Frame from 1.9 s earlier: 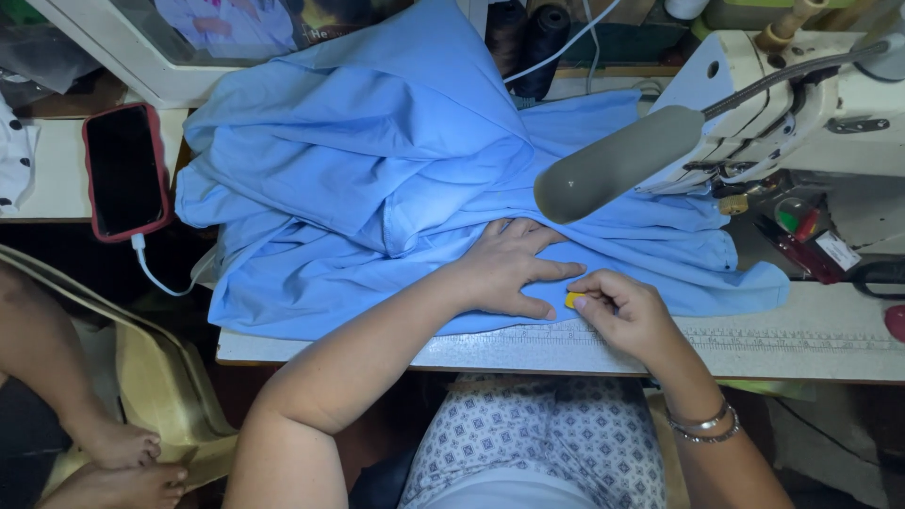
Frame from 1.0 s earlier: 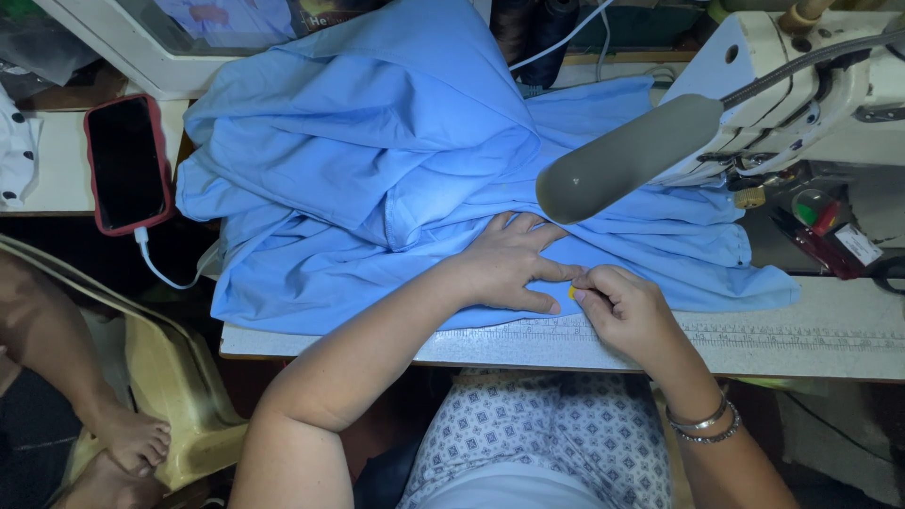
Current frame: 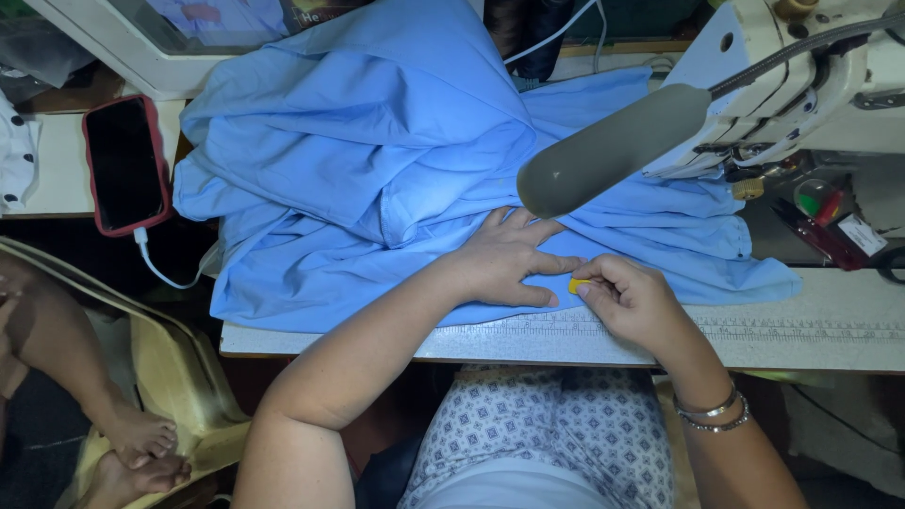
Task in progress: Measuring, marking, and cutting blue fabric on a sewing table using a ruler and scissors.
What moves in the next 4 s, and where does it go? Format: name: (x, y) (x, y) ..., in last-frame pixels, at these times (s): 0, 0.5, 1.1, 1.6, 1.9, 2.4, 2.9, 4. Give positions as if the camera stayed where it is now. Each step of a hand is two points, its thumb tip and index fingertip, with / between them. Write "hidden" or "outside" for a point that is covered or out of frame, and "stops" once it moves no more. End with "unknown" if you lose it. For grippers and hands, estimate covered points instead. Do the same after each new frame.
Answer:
yellow tailor's chalk: (577, 286) (571, 285) (578, 306) (574, 279) (571, 284) (584, 308) (799, 257) hidden
left hand: (559, 301)/(575, 270) (557, 300)/(575, 267) (556, 300)/(577, 265) (559, 301)/(572, 269) (557, 300)/(575, 266) (558, 298)/(581, 262) (561, 274)/(584, 242) (491, 170)/(506, 166)
right hand: (583, 289)/(577, 279) (579, 285)/(575, 287) (584, 297)/(580, 300) (581, 281)/(577, 274) (579, 282)/(575, 279) (588, 306)/(585, 301) (820, 254)/(811, 238) (573, 313)/(576, 267)

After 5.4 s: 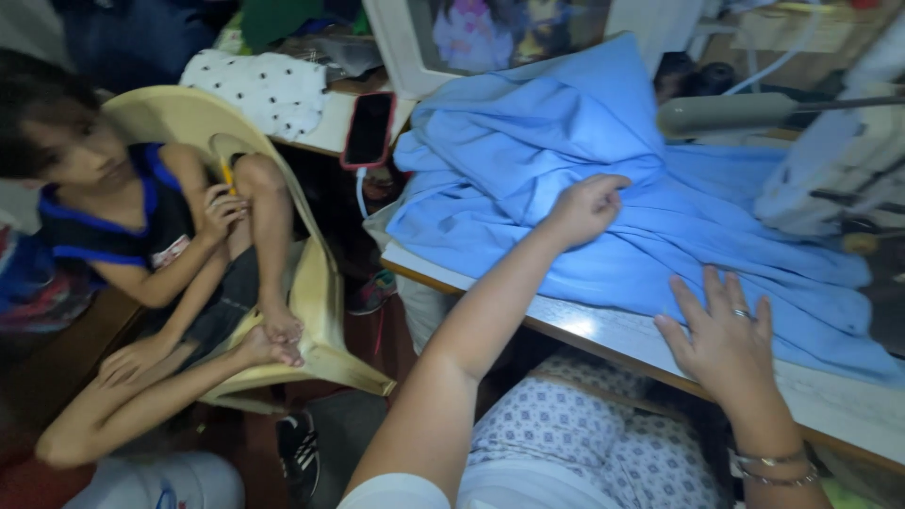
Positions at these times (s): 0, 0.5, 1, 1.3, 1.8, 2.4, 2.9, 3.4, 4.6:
pale measuring tape: (601, 392) (601, 392) (601, 392) (594, 404) (584, 421) (575, 436) (577, 429) (573, 424) (575, 432)
left hand: (614, 204)/(631, 182) (613, 202)/(630, 183) (622, 200)/(639, 186) (653, 386)/(671, 383) (626, 419)/(646, 417) (480, 437)/(471, 440) (478, 436)/(488, 430) (512, 442)/(500, 445) (678, 264)/(685, 252)

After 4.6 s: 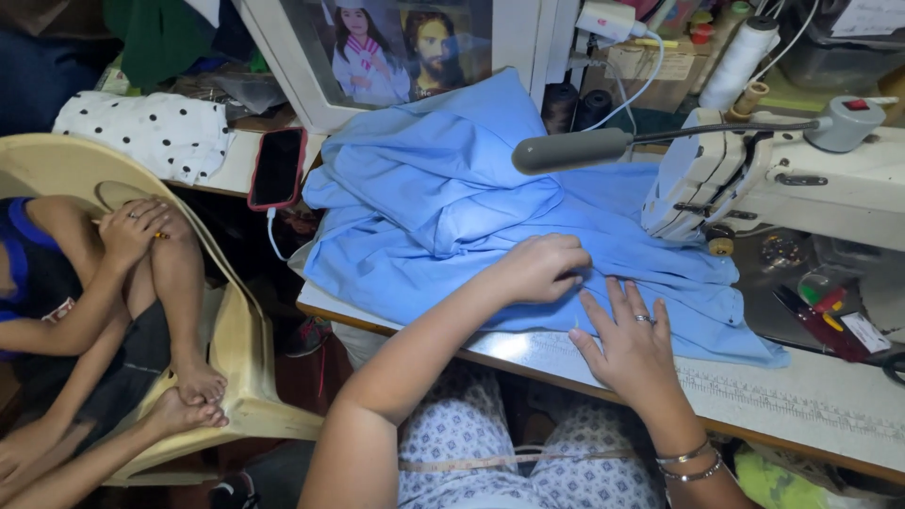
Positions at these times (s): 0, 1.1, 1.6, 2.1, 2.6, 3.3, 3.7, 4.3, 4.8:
left hand: (578, 283)/(583, 271) (587, 275)/(599, 268) (585, 267)/(590, 267) (589, 274)/(596, 277) (597, 279)/(595, 277) (595, 272)/(596, 271) (596, 277)/(597, 269) (592, 267)/(594, 269) (583, 263)/(588, 266)
right hand: (572, 331)/(583, 297) (568, 334)/(583, 279) (570, 329)/(577, 291) (588, 330)/(589, 310) (595, 328)/(593, 312) (591, 333)/(588, 313) (585, 337)/(583, 313) (568, 346)/(570, 309) (558, 346)/(563, 300)

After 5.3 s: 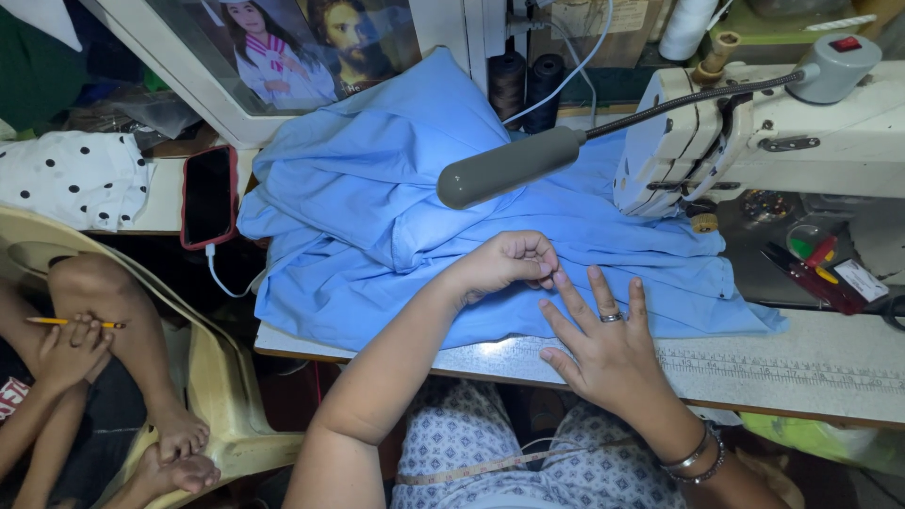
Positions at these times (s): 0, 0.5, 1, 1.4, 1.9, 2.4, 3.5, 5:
left hand: (553, 268)/(559, 266) (555, 269)/(559, 275) (561, 285)/(551, 286) (560, 286)/(549, 288) (553, 248)/(547, 259) (548, 288)/(554, 265) (530, 223)/(530, 221) (0, 271)/(50, 251)
right hand: (542, 352)/(545, 308) (542, 351)/(549, 303) (539, 350)/(545, 301) (541, 352)/(548, 307) (579, 331)/(584, 292) (591, 326)/(598, 279) (594, 323)/(600, 274) outside

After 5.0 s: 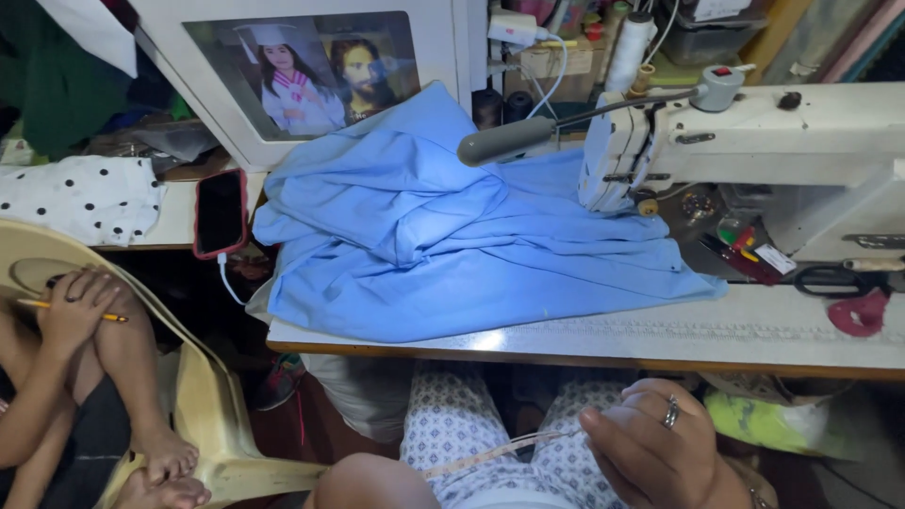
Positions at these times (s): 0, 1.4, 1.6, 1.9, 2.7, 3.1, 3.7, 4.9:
pale measuring tape: (502, 450) hidden hidden hidden (513, 453) (529, 440) stops
right hand: (597, 440)/(590, 416) (546, 394)/(527, 383) (543, 397)/(523, 393) (546, 405)/(522, 389) (590, 438)/(599, 449) (634, 429)/(629, 434) (610, 403)/(569, 399) (510, 318)/(549, 344)

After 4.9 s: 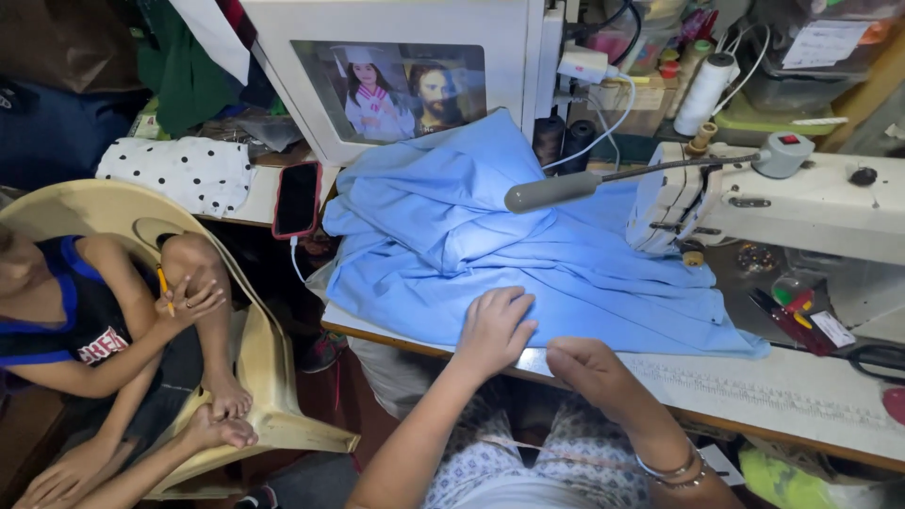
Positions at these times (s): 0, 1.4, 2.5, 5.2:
large scissors with black and pink handles: (888, 375) (888, 375) outside (720, 392)
left hand: (536, 321)/(533, 297) (539, 338)/(533, 312) (548, 327)/(544, 306) (599, 374)/(612, 355)
right hand: (544, 346)/(577, 376) (622, 406)/(607, 389) outside (836, 480)/(786, 466)

